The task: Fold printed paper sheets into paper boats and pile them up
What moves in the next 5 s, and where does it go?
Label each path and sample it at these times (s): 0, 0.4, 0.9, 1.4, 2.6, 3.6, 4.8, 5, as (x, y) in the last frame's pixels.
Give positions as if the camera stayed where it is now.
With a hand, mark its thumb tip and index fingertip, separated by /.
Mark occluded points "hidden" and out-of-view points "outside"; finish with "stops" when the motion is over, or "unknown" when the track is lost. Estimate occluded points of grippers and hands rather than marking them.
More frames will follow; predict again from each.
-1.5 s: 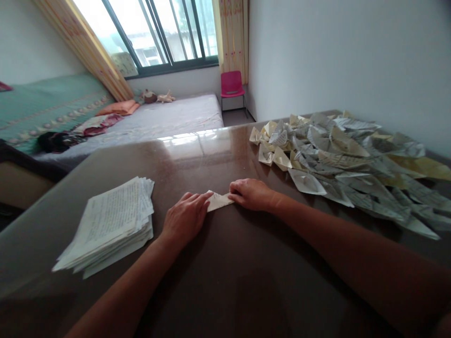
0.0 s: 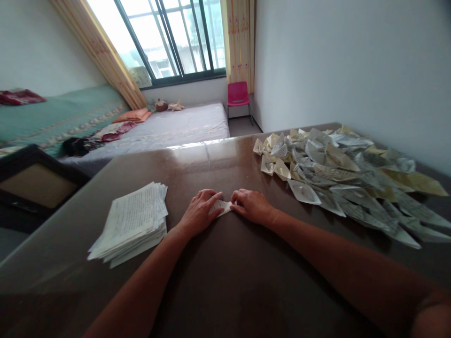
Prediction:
left hand: (221, 210)/(222, 194) (225, 212)/(224, 200) (223, 210)/(228, 202) (213, 205)/(219, 194) (214, 212)/(221, 213) (223, 210)/(222, 210) (225, 209)/(225, 207) (225, 210)/(229, 207)
right hand: (232, 206)/(234, 204) (231, 207)/(233, 204) (231, 207)/(229, 204) (234, 202)/(237, 209) (238, 196)/(233, 194) (239, 194)/(237, 193) (233, 202)/(235, 201) (235, 202)/(231, 197)

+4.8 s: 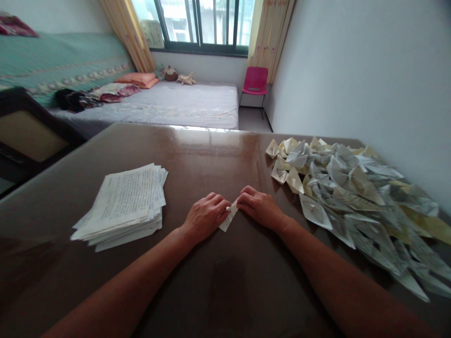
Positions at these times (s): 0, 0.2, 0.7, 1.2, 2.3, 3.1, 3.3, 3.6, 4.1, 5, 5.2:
folded printed paper sheet: (229, 216) (229, 216) (232, 212) (232, 207) (219, 214) (221, 214) (222, 216) (231, 230) (228, 209) (228, 198) (227, 198)
left hand: (229, 212)/(229, 209) (230, 213)/(234, 209) (228, 230)/(232, 215) (227, 216)/(231, 206) (205, 192)/(209, 184) (207, 228)/(209, 218) (209, 230)/(207, 219) (213, 227)/(212, 226) (212, 214)/(209, 216) (213, 200)/(212, 205) (212, 197)/(213, 200)
right hand: (238, 205)/(239, 204) (241, 206)/(237, 199) (249, 211)/(239, 211) (239, 208)/(234, 209) (244, 217)/(238, 212) (239, 205)/(239, 208) (238, 210)/(239, 212) (240, 212)/(240, 213) (244, 204)/(243, 215) (243, 199)/(241, 204) (243, 200)/(241, 204)

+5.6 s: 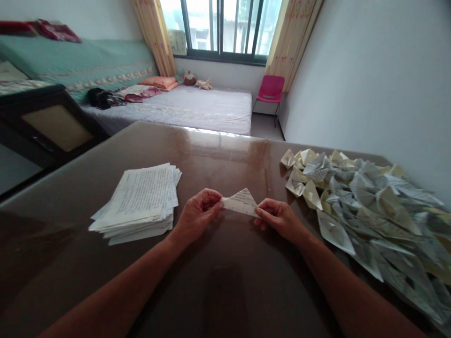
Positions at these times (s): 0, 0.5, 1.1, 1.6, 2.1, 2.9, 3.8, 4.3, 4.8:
folded printed paper sheet: (241, 203) (240, 205) (238, 207) (233, 211) (238, 219) (238, 220) (242, 223) (243, 222) (243, 230)
left hand: (225, 204)/(222, 202) (225, 205)/(219, 205) (226, 206)/(225, 209) (232, 225)/(234, 192) (240, 227)/(242, 202) (236, 225)/(247, 203) (236, 221)/(238, 218) (237, 218)/(241, 213) (241, 224)/(234, 216)
right hand: (256, 210)/(257, 216) (255, 212)/(255, 218) (251, 215)/(256, 222) (246, 230)/(244, 232) (238, 237)/(241, 209) (241, 225)/(239, 213) (247, 223)/(245, 215) (249, 220)/(242, 212) (249, 214)/(243, 208)

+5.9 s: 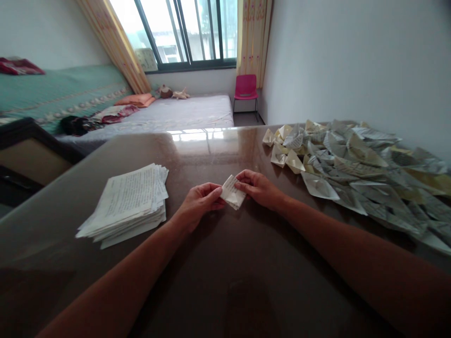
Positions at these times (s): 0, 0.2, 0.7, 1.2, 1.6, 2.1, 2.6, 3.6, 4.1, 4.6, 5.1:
folded printed paper sheet: (233, 192) (231, 196) (234, 196) (235, 198) (234, 200) (235, 197) (233, 200) (237, 200) (235, 200) (233, 204) (228, 183)
left hand: (226, 189)/(225, 191) (227, 194)/(224, 189) (227, 207)/(235, 198) (230, 207)/(233, 206) (226, 207)/(232, 204) (224, 193)/(228, 192) (224, 194)/(226, 191) (224, 207)/(239, 197) (219, 207)/(229, 201) (228, 203)/(225, 198) (225, 190)/(221, 190)
right hand: (234, 184)/(234, 184) (235, 188)/(235, 187) (235, 190)/(236, 186) (240, 209)/(237, 201) (245, 203)/(238, 204) (240, 190)/(240, 189) (237, 190)/(239, 190) (247, 194)/(236, 192) (249, 208)/(245, 208) (236, 201)/(236, 194) (228, 194)/(233, 182)

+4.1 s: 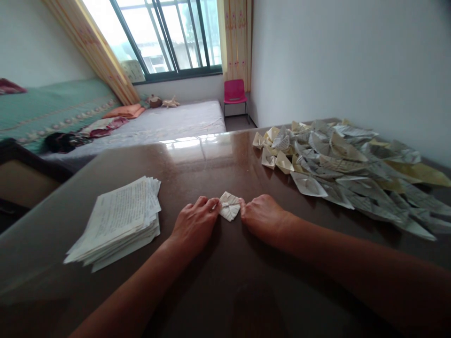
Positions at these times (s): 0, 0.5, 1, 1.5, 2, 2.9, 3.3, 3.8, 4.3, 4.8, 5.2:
folded printed paper sheet: (229, 207) (227, 212) (219, 191) (221, 202) (223, 206) (224, 202) (223, 202) (225, 202) (222, 203) (217, 196) (216, 195)
left hand: (213, 216)/(223, 208) (221, 211)/(219, 206) (216, 198)/(214, 199) (214, 207)/(221, 205) (218, 215)/(225, 213) (218, 202)/(221, 198) (218, 216)/(224, 205) (208, 217)/(215, 208) (215, 210)/(215, 204) (210, 206)/(213, 195) (212, 203)/(215, 196)
right hand: (243, 214)/(239, 214) (230, 208)/(229, 201) (221, 203)/(225, 189) (228, 203)/(227, 203) (236, 212)/(231, 213) (232, 201)/(232, 199) (232, 212)/(225, 204) (244, 219)/(242, 219) (230, 207)/(225, 194) (228, 203)/(224, 204) (226, 205)/(221, 203)

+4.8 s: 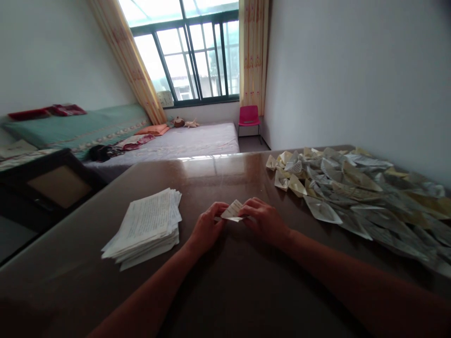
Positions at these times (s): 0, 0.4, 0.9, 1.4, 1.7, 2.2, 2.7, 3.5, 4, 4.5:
folded printed paper sheet: (234, 211) (233, 210) (239, 219) (243, 216) (239, 213) (232, 218) (235, 217) (240, 221) (236, 219) (238, 222)
left hand: (227, 220)/(230, 210) (229, 218)/(232, 211) (233, 220)/(236, 217) (234, 218)/(234, 216) (232, 215)/(231, 205) (233, 214)/(232, 209) (237, 220)/(238, 213) (236, 220)/(241, 219) (236, 223)/(243, 212) (234, 219)/(231, 214)
right hand: (244, 219)/(239, 219) (242, 221)/(237, 218) (243, 210)/(244, 212) (245, 204)/(247, 209) (245, 205)/(246, 207) (242, 212)/(241, 211) (237, 228)/(235, 215) (238, 223)/(237, 215) (243, 223)/(237, 217) (243, 221)/(240, 216)

